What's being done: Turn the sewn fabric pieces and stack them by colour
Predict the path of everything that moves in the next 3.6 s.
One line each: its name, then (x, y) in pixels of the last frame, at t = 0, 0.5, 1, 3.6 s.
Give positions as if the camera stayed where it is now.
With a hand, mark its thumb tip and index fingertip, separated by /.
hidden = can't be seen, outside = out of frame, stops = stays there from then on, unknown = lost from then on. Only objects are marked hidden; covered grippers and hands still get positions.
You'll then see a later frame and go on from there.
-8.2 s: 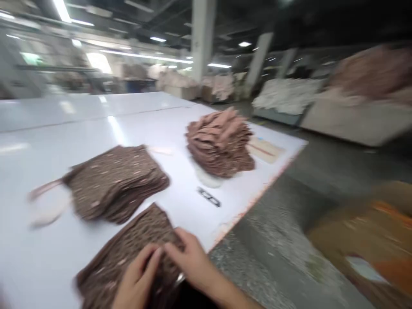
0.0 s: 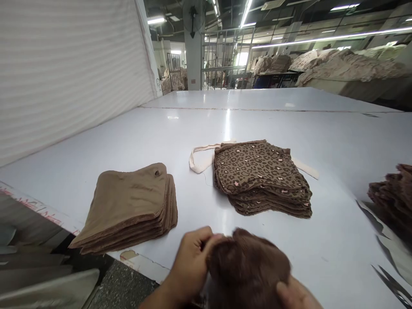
leopard-print fabric piece with brown reverse: (248, 270) (246, 242) (270, 290) (282, 265)
left hand: (221, 232)/(208, 254) (256, 254)/(259, 277) (257, 261)/(249, 295) (243, 260)/(237, 283)

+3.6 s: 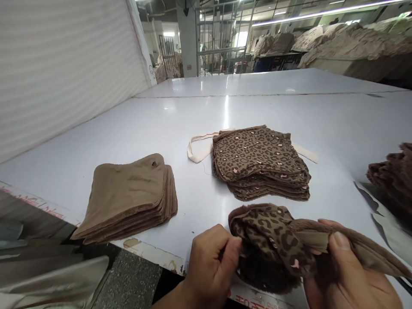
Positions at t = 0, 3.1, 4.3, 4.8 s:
leopard-print fabric piece with brown reverse: (280, 245) (285, 249) (291, 235) (284, 233)
left hand: (241, 242)/(235, 263) (284, 300)/(256, 297) (283, 263)/(261, 253) (257, 271)/(242, 274)

